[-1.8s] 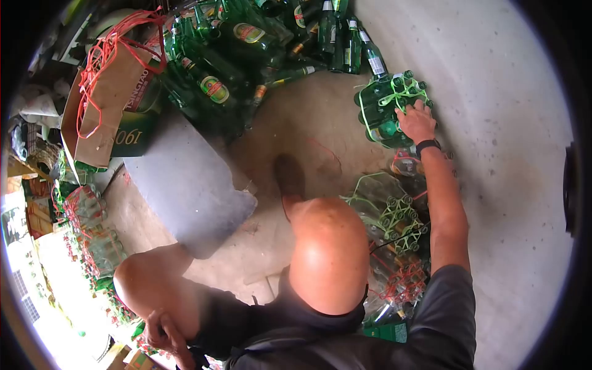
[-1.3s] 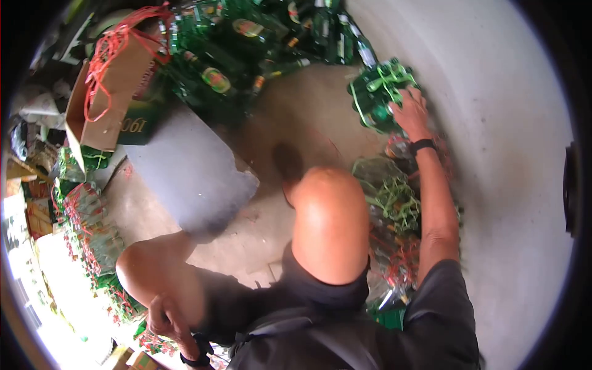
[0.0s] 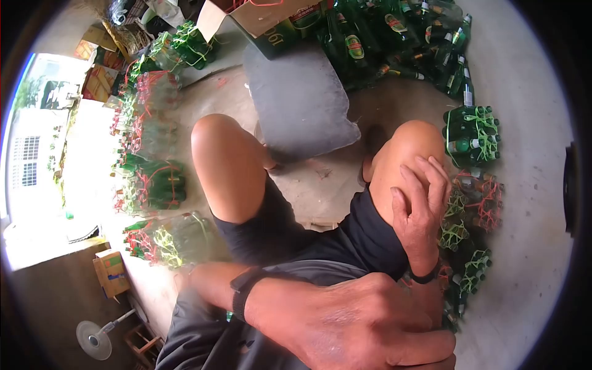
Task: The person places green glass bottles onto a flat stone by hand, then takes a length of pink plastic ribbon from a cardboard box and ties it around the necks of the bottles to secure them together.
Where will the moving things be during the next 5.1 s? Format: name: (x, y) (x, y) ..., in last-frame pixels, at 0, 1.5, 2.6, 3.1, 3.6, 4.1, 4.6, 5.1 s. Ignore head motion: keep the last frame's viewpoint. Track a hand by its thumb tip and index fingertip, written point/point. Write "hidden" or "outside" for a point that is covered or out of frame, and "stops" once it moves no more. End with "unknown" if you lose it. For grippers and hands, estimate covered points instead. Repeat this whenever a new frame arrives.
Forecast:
left hand: (408, 365)/(417, 357) (224, 169)/(224, 166) (229, 129)/(232, 135) (274, 84)/(275, 92) (279, 81)/(281, 89) (270, 74)/(278, 78) (259, 78)/(267, 78) (274, 83)/(279, 81)
right hand: (402, 191)/(406, 170) (397, 195)/(401, 174) (385, 172)/(383, 150) (368, 177)/(368, 162) (368, 87)/(366, 75) (334, 72)/(332, 73) (457, 235)/(454, 220) (497, 269)/(501, 256)

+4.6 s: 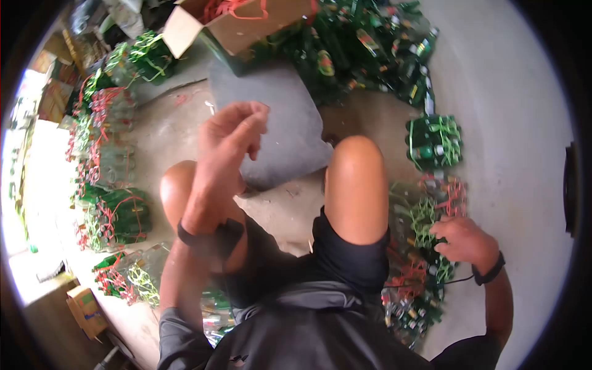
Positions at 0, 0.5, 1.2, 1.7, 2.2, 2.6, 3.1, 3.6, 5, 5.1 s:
cardboard box of pink ribbon: (242, 26) (242, 26) (242, 26) (242, 26) (242, 26) (244, 9) (235, 13) (225, 29) (478, 184) (479, 189)
left hand: (262, 114)/(267, 113) (273, 118)/(277, 114) (286, 126)/(290, 121) (276, 127)/(281, 122) (263, 112)/(266, 108) (275, 109)/(280, 107) (274, 107)/(279, 104) (265, 109)/(269, 106) (270, 123)/(272, 119) (272, 123)/(274, 120)
right hand: (440, 242)/(435, 230) (478, 264)/(480, 254) (407, 359)/(412, 353) (469, 160)/(464, 132) (238, 40)/(236, 19) (221, 36)/(221, 18) (226, 42)/(230, 30) (229, 55)/(236, 40) (490, 226)/(497, 222) (490, 235)/(496, 230)

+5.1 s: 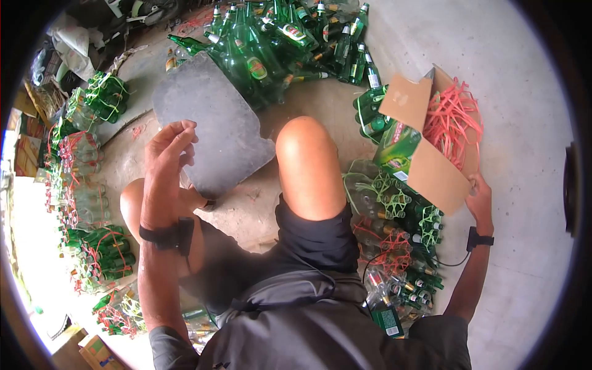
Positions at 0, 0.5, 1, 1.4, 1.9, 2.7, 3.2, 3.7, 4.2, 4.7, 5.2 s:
cardboard box of pink ribbon: (428, 139) (435, 150) (432, 154) (438, 156) (446, 163) (388, 111) stops
plain green glass bottle: hidden hidden hidden hidden hidden hidden hidden hidden (144, 63) (170, 61) (175, 63)
left hand: (190, 130)/(194, 128) (189, 134)/(194, 131) (192, 134)/(195, 130) (194, 136)/(197, 130) (189, 137)/(193, 134) (200, 136)/(204, 134) (159, 80)/(171, 80) (150, 49)/(158, 45) (119, 60)/(129, 58) (134, 55)/(140, 53) (125, 57)/(132, 54)
right hand: (463, 185)/(468, 179) (480, 206)/(479, 191) (483, 211)/(479, 193) (479, 196)/(480, 189) (487, 196)/(486, 197) (501, 203)/(507, 199) (378, 136)/(369, 114) (229, 15)/(230, 6) (228, 46)/(225, 35) (234, 48)/(240, 43) (231, 48)/(241, 42)

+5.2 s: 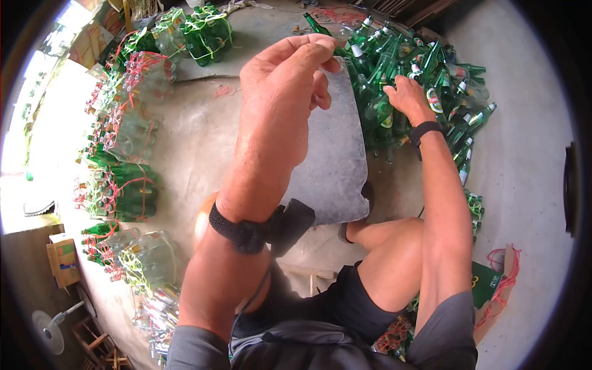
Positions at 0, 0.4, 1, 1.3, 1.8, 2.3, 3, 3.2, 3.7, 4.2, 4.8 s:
plain green glass bottle: (376, 105) (356, 90) (269, 102) (265, 107) (276, 100) (285, 101) (292, 93) (292, 93) hidden hidden hidden
plain green glass bottle: hidden hidden hidden hidden hidden hidden hidden hidden (334, 55) (334, 55) (345, 69)
left hand: (328, 42)/(334, 45) (282, 31)/(293, 36) (246, 25)/(258, 30) (243, 24)/(252, 32) (252, 29)/(263, 31) (257, 28)/(270, 33) (269, 34)/(276, 35) (273, 34)/(283, 38) (291, 34)/(304, 41) (297, 40)/(311, 41) (304, 38)/(316, 43)
right hand: (386, 87)/(396, 86) (376, 57)/(392, 57) (287, 62)/(300, 58) (274, 68)/(284, 66) (277, 68)/(287, 65) (286, 67)/(294, 64) (285, 63)/(312, 71) (355, 43)/(355, 43) (382, 71)/(384, 56) (381, 73)/(386, 58) (380, 71)/(391, 76)

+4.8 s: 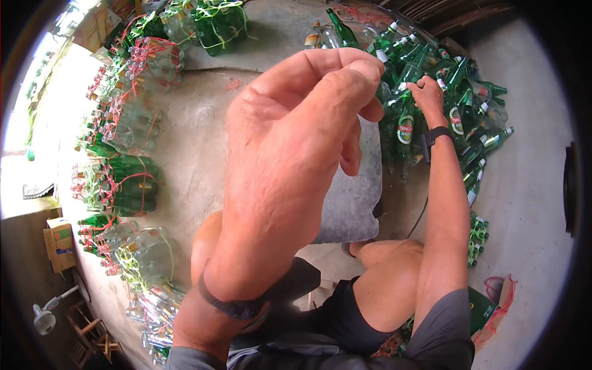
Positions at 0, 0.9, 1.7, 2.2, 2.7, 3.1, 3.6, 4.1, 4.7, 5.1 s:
plain green glass bottle: (396, 102) (422, 105) (379, 124) (363, 120) (365, 112) (370, 109) stops
green glass bottle with label: (405, 125) (405, 125) (405, 125) (405, 125) (405, 125) (405, 125) (405, 125) (407, 127) (419, 140) (401, 131)
left hand: (368, 64)/(376, 69) (391, 73)/(392, 79) unknown
right hand: (407, 84)/(418, 91) (433, 62)/(449, 71) (375, 74)/(393, 72) (359, 78)/(376, 76) (377, 84)/(389, 84) (409, 73)/(410, 71) (402, 99)/(412, 97) (405, 101)/(412, 99) (423, 124)/(430, 118) (409, 122)/(418, 114)

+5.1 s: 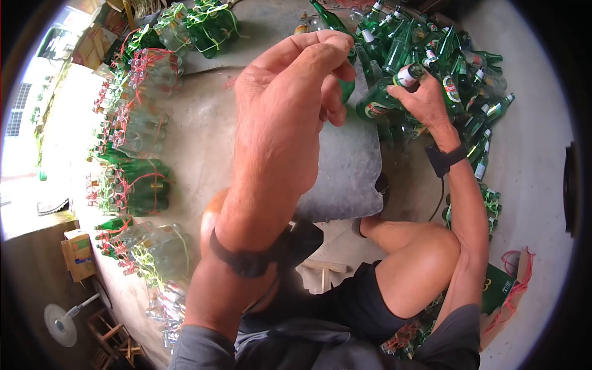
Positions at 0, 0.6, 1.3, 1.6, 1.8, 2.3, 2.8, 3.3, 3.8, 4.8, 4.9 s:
green glass bottle with label: (384, 96) (365, 91) (369, 85) stops
green glass bottle with label: (450, 89) (450, 89) (450, 89) (450, 89) (450, 89) (449, 89) (447, 91) (451, 106) (420, 156) (303, 135) (302, 133)
left hand: (341, 41)/(348, 47) (338, 38)/(348, 46) (342, 46)/(353, 48) (350, 45)/(361, 50) (362, 47)/(369, 52) (362, 46)/(369, 52) (363, 48)/(372, 57) (368, 51)/(372, 58) (420, 109)/(392, 95) (301, 112)/(292, 110) (299, 111)/(290, 107)
right hand: (392, 88)/(400, 79) (369, 82)/(380, 73) (373, 88)/(379, 71) (416, 87)/(418, 80) (445, 98)/(457, 90) (444, 103)/(459, 94) (444, 104)/(459, 101) (452, 123)/(447, 121) (436, 204)/(429, 161) (390, 253)/(384, 232) (389, 253)/(384, 240)

